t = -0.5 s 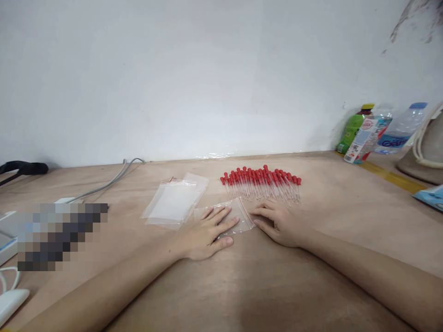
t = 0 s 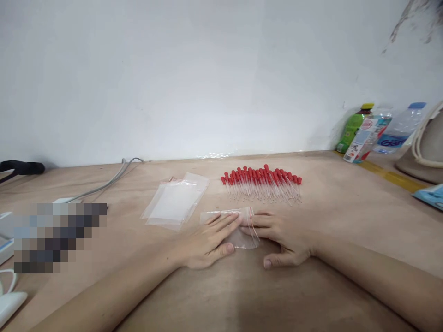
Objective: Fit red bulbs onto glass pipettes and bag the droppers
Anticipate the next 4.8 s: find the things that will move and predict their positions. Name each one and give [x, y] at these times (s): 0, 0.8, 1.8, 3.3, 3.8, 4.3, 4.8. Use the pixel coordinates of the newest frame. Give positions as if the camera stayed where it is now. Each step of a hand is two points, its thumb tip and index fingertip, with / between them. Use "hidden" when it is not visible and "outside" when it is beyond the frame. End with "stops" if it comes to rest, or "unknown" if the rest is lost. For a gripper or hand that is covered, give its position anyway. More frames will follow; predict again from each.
clear zip bag: [230, 229] [240, 227] stops
glass dropper with red bulb: hidden [264, 181] [277, 201] [241, 227] stops
glass dropper with red bulb: hidden hidden hidden [269, 175] [285, 176] [267, 205] [250, 220]
left hand: [234, 250]/[244, 219] [225, 240]/[236, 216] [225, 240]/[232, 214] [226, 238]/[230, 221] [226, 237]/[232, 219] [227, 238]/[231, 215] [227, 239]/[232, 215]
right hand: [266, 269]/[240, 233] [262, 178]/[260, 181] [287, 180]/[284, 187] [264, 166]/[267, 166] [291, 156]/[290, 163] [273, 198]/[279, 197] [263, 217]/[263, 214]

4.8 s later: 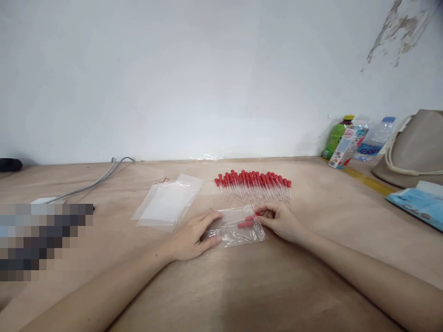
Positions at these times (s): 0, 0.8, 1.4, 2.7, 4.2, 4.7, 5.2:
glass dropper with red bulb: [242, 220] [235, 229] stops
glass dropper with red bulb: hidden [260, 179] [261, 173] [257, 214] [233, 225] stops
glass dropper with red bulb: hidden hidden hidden hidden [253, 180] [275, 197] [244, 222]
left hand: [219, 239]/[225, 216] [218, 236]/[217, 232] [219, 237]/[227, 220] [220, 237]/[227, 216] [219, 234]/[217, 234] [220, 239]/[227, 217] [221, 239]/[227, 216]
right hand: [255, 218]/[255, 215] [255, 172]/[255, 171] [267, 158]/[265, 162] [270, 201]/[271, 207] [248, 172]/[250, 175] [283, 177]/[285, 182] [258, 219]/[258, 218]

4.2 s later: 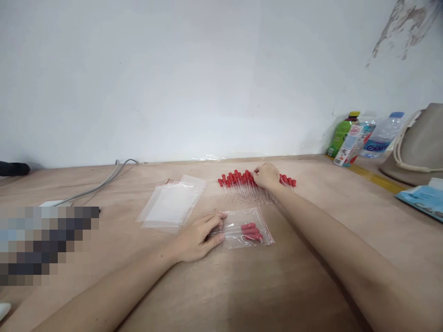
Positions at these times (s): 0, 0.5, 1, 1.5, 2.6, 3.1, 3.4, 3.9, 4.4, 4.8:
glass dropper with red bulb: [257, 180] [280, 196] [249, 222] [237, 222] [237, 222] [237, 222] [237, 222] hidden hidden hidden
glass dropper with red bulb: hidden hidden hidden hidden [275, 203] [254, 214] [247, 216] [241, 215] stops
left hand: [224, 235]/[222, 235] [225, 240]/[232, 218] [226, 240]/[232, 216] [226, 240]/[233, 218] [227, 239]/[233, 216] [226, 239]/[232, 214] [226, 240]/[232, 214] [226, 240]/[232, 213] [226, 239]/[234, 218] [225, 239]/[234, 219]
right hand: [252, 171]/[253, 174] [288, 176]/[290, 181] [263, 219]/[263, 219] [267, 198]/[265, 197] [286, 190]/[290, 196] [262, 214]/[264, 211] [256, 215]/[255, 213] [255, 210]/[257, 210] [257, 210]/[253, 206] [256, 217]/[249, 217]

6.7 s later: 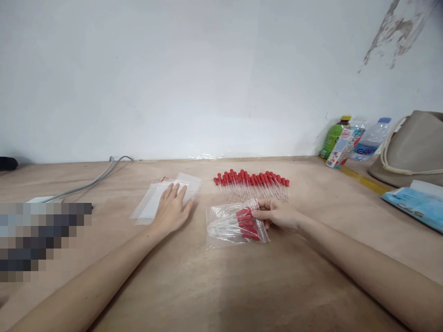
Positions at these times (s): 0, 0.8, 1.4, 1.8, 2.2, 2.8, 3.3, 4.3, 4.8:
clear zip bag: [235, 225] [213, 201] [201, 189] stops
clear zip bag: [161, 202] [155, 200] [233, 229] [233, 228] [232, 226] [233, 224] stops
glass dropper with red bulb: hidden hidden hidden [246, 178] [244, 175] [265, 205] [257, 208] [237, 220] [230, 230]
left hand: [194, 199]/[188, 187] [175, 193]/[172, 199] [231, 266]/[245, 233] [224, 236]/[230, 223] [221, 235]/[229, 220] [223, 237]/[230, 218] [223, 238]/[229, 215] [223, 236]/[231, 218] [222, 237]/[226, 226]

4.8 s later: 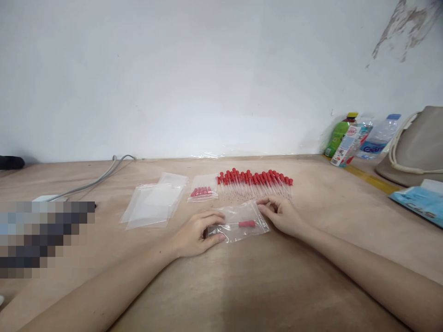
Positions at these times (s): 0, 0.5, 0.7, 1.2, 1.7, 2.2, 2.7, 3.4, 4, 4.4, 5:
glass dropper with red bulb: hidden hidden [222, 187] [234, 173] [268, 200] [252, 219] [234, 225] stops
glass dropper with red bulb: hidden hidden hidden hidden hidden hidden hidden [222, 186] [253, 186] [274, 200] [246, 217]
left hand: [224, 237]/[228, 225] [223, 231]/[217, 231] [223, 231]/[217, 230] [222, 231]/[216, 230] [224, 231]/[229, 213] stops
right hand: [260, 206]/[257, 207] [227, 185]/[230, 189] [222, 183]/[227, 185] [234, 177]/[236, 182] [263, 199]/[275, 184] [260, 221]/[260, 219] [254, 222]/[248, 227] [221, 186]/[223, 186] [250, 187]/[252, 186] [268, 200]/[281, 184] [258, 214]/[258, 212]

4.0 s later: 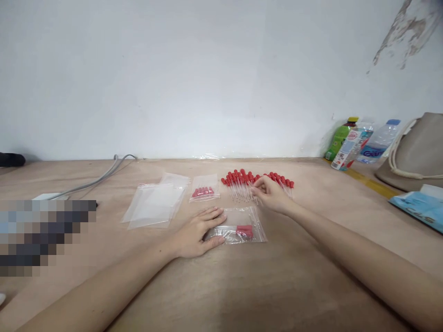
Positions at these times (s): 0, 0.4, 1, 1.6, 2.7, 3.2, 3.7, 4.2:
glass dropper with red bulb: [255, 188] [276, 202] [248, 218] [234, 221] stops
glass dropper with red bulb: hidden hidden hidden hidden [228, 181] [276, 198] [253, 210] [236, 218]
right hand: [252, 189]/[253, 187] [270, 202]/[282, 186] [259, 216]/[259, 214] [257, 219]/[255, 202] [227, 178]/[229, 181] [271, 195]/[286, 180] [262, 209]/[261, 208] [251, 215]/[250, 218]

